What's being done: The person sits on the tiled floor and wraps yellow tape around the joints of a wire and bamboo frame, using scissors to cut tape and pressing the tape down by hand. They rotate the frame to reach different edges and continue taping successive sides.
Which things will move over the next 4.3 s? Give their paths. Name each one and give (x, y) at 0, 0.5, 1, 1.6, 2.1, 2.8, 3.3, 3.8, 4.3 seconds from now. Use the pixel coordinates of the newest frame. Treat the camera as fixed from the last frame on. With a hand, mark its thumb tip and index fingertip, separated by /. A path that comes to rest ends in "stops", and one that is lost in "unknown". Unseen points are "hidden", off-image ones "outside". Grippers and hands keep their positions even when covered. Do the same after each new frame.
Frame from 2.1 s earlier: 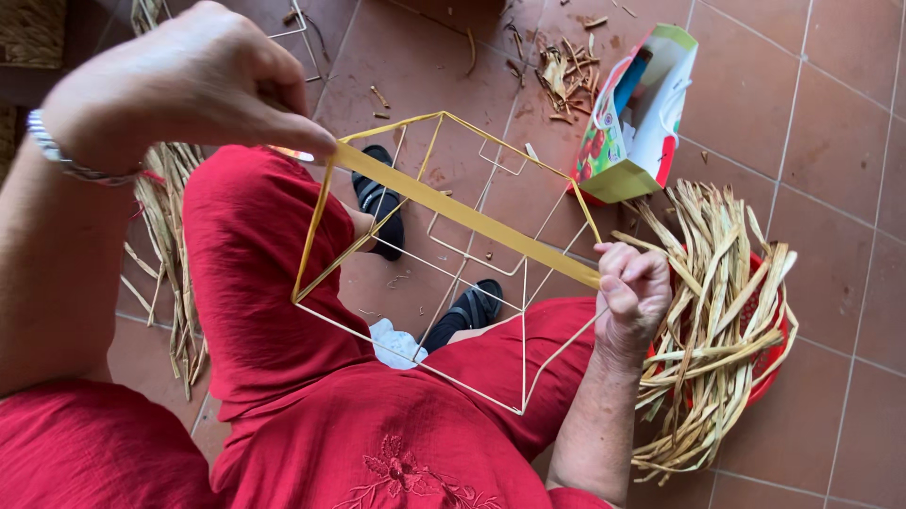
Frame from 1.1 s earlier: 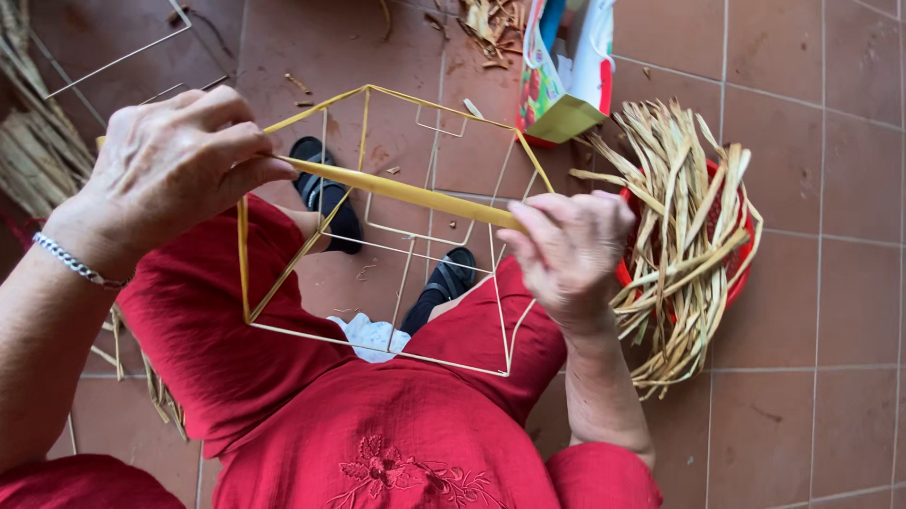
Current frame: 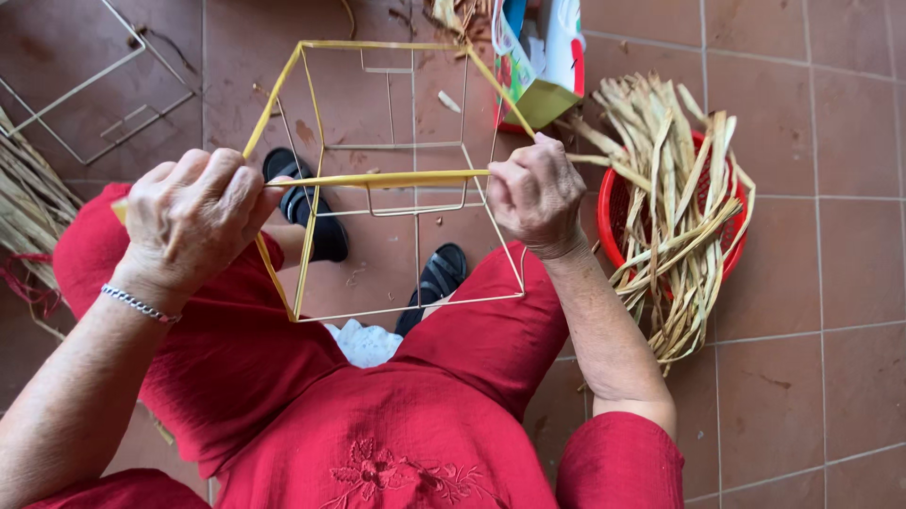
wire box frame with yellow taped edges: (396, 184) (394, 174) (385, 175) (391, 176) (392, 175) (353, 189) (334, 201) (404, 190) (382, 163)
roll of yellow tape: (122, 211) (153, 212) (181, 214) (167, 233) (158, 244) hidden hidden (205, 232) (231, 211)
left hand: (284, 181)/(247, 185) (285, 214)/(253, 206) (378, 207)/(377, 186) (364, 193)/(363, 196) (353, 203)/(353, 204) (248, 213)/(233, 225) (228, 218)/(215, 230) (356, 208)/(340, 203) (216, 212)/(215, 190)
right hand: (494, 161)/(500, 159) (430, 191)/(437, 179) (424, 182)/(423, 176) (522, 207)/(522, 198) (498, 199)/(499, 179) (568, 285)/(551, 276) (505, 317)/(511, 320) (528, 310)/(539, 313) (643, 283)/(626, 248)

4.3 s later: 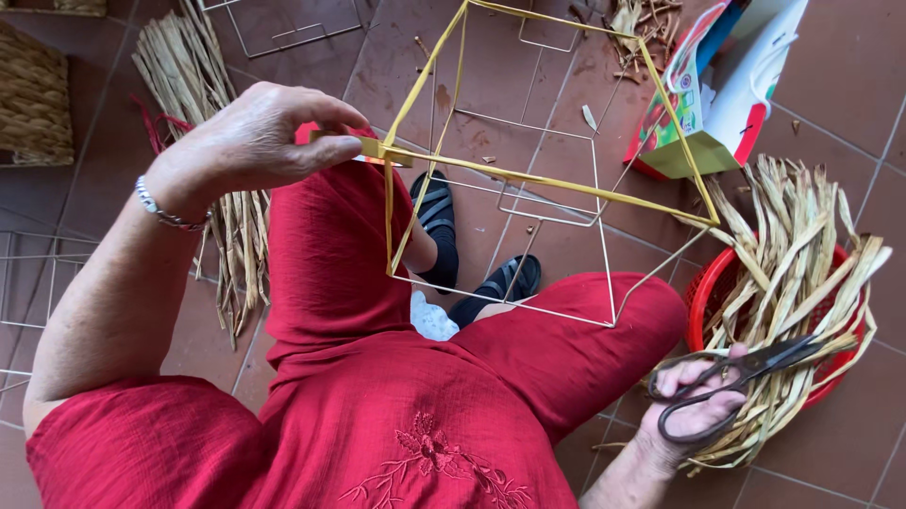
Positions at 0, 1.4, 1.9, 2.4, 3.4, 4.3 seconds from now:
wire box frame with yellow taped edges: (531, 163) (528, 149) (516, 152) (516, 131) (515, 122) (510, 135)
roll of yellow tape: (368, 151) (317, 206) (323, 195) (327, 197) (336, 210) hidden
dark metal scissors: (729, 379) (479, 227) (504, 219) (481, 239) (394, 221) (715, 346)
left hand: (356, 147)/(361, 125) (356, 163)/(368, 170) (356, 173)/(358, 159) (361, 164)/(363, 158) (358, 171)/(354, 167) (368, 217)/(355, 208)
right hand: (741, 398)/(730, 348) (528, 255)/(461, 167) (561, 206)/(461, 170) (524, 238)/(440, 193) (389, 234)/(377, 223) (747, 351)/(692, 307)

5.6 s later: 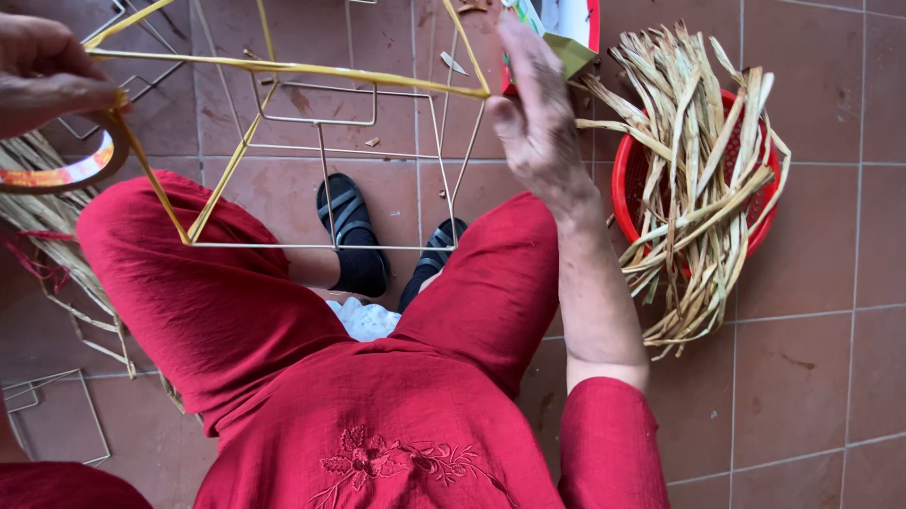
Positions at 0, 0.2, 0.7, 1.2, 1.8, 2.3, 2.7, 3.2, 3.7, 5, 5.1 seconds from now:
wire box frame with yellow taped edges: (304, 99) (294, 96) (377, 53) (373, 46) (356, 48) (356, 48) (356, 48) (358, 48) (352, 26) (336, 66) (342, 59)
roll of yellow tape: (59, 148) (47, 132) (20, 143) (303, 242) (404, 189) (422, 210) (410, 228) (400, 173) (407, 171) (302, 307) (287, 302)
left hand: (120, 93)/(108, 96) (116, 72)/(103, 71) outside (300, 210)/(309, 200) (413, 198)/(419, 176) (422, 223)/(426, 201) (413, 253)/(408, 202) (404, 197)/(403, 171) (401, 188)/(398, 174) (289, 323)/(301, 320) (282, 311)/(297, 315)
right hand: (493, 108)/(501, 56) (438, 99)/(444, 109) outside/(496, 30) (515, 66)/(488, 45) (459, 175)/(458, 162) (437, 212)/(444, 201) (462, 202)/(463, 204) (495, 117)/(503, 121) (502, 111)/(508, 110) (409, 180)/(417, 185) (413, 149)/(420, 153)

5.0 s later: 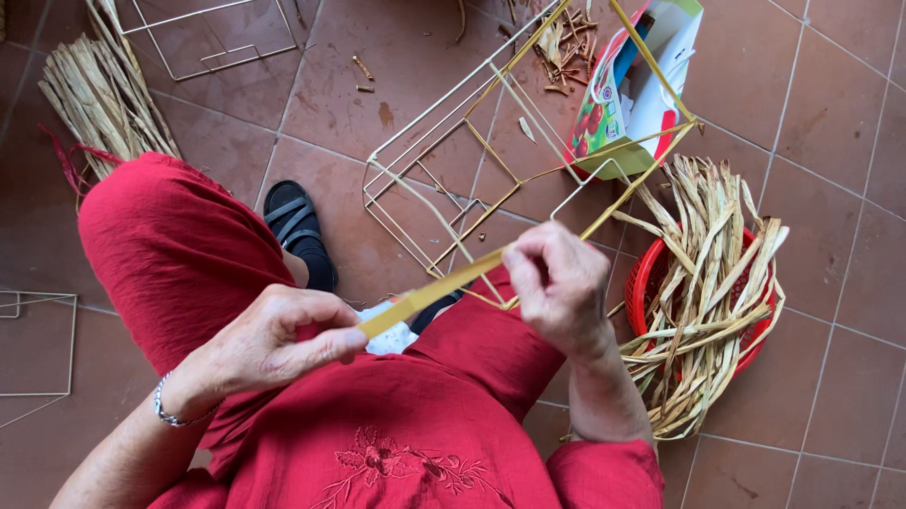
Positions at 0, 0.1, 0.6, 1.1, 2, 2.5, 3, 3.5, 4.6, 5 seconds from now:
wire box frame with yellow taped edges: (524, 156) (529, 151) (510, 149) (498, 152) (494, 165) (479, 163) (496, 157) (502, 156) (524, 153) (531, 152)
roll of yellow tape: (368, 324) (354, 314) (324, 225) (298, 189) (327, 219) (332, 221) (326, 177) hidden hidden hidden
left hand: (356, 336)/(361, 334) (351, 323)/(356, 328) (294, 223)/(317, 220) (322, 135)/(324, 166) (345, 174)/(340, 218) (355, 183)/(343, 228) (341, 184)/(324, 194) (364, 176)/(360, 165) (386, 157)/(357, 165) (394, 154)/(382, 149)
right hand: (510, 246)/(519, 253) (524, 222)/(531, 229) outside outside outside outside outside outside (504, 70)/(491, 66) (499, 62)/(494, 60)

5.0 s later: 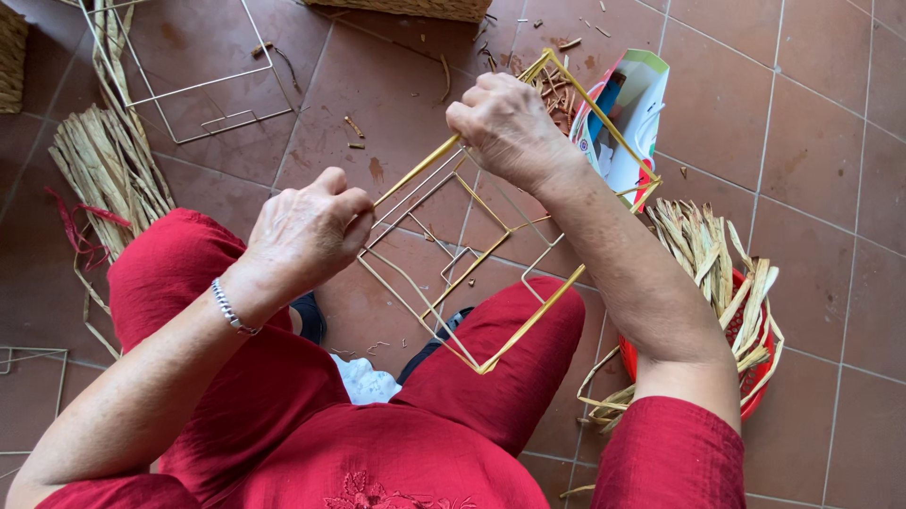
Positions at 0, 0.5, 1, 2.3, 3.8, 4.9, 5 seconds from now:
wire box frame with yellow taped edges: (503, 212) (492, 208) (482, 204) (495, 210) (356, 225) (357, 241) (361, 242)
roll of yellow tape: hidden (302, 255) (332, 237) (357, 236) (486, 205) (241, 124) (216, 111)
left hand: (369, 216)/(359, 212) (368, 214)/(368, 224) (344, 194)/(346, 199) (328, 212)/(337, 231) (503, 195)/(491, 203) (238, 94)/(239, 105) (214, 81)/(215, 92)
right hand: (470, 129)/(465, 127) (443, 151)/(445, 149) (372, 213)/(362, 191) (386, 166)/(392, 163) (545, 236)/(536, 235) (544, 262)/(541, 254) (545, 259)/(542, 251)

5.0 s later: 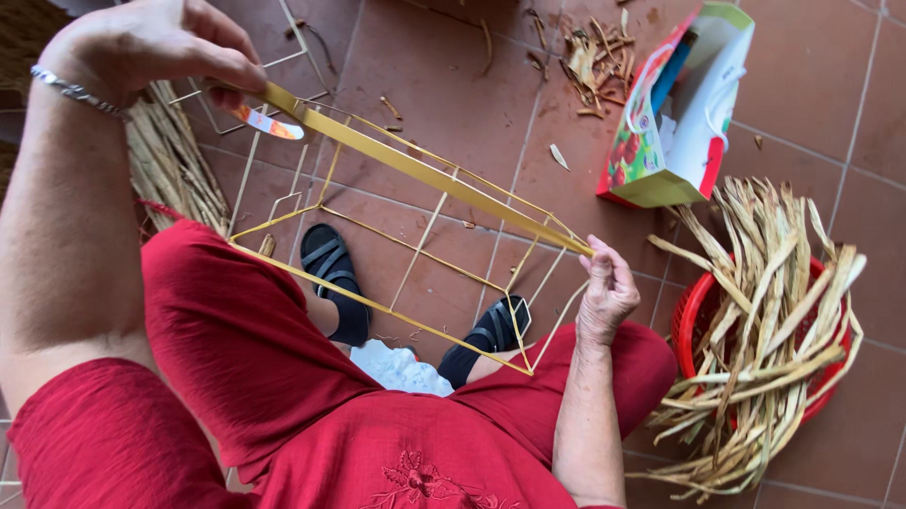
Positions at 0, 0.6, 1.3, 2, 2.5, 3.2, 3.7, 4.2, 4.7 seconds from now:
wire box frame with yellow taped edges: (408, 233) (409, 230) (406, 230) (441, 213) (465, 246) (470, 240) (449, 214) (445, 203) (447, 201)
roll of yellow tape: (263, 110) (239, 97) (256, 104) (230, 211) hidden hidden hidden hidden hidden
left hand: (260, 80)/(261, 89) (289, 105)/(237, 72) (280, 101)/(278, 88) (254, 209)/(242, 206) (318, 318)/(308, 314) (353, 333)/(343, 332) (364, 319)/(348, 326) (368, 307)/(364, 304) (349, 299)/(342, 291)
right hand: (603, 253)/(599, 243) (606, 249)/(601, 242) (607, 256)/(602, 247) (638, 190)/(646, 171) (606, 242)/(608, 245) (553, 242)/(546, 225) (495, 226)/(492, 228) (481, 209)/(470, 208) (410, 245)/(407, 249)

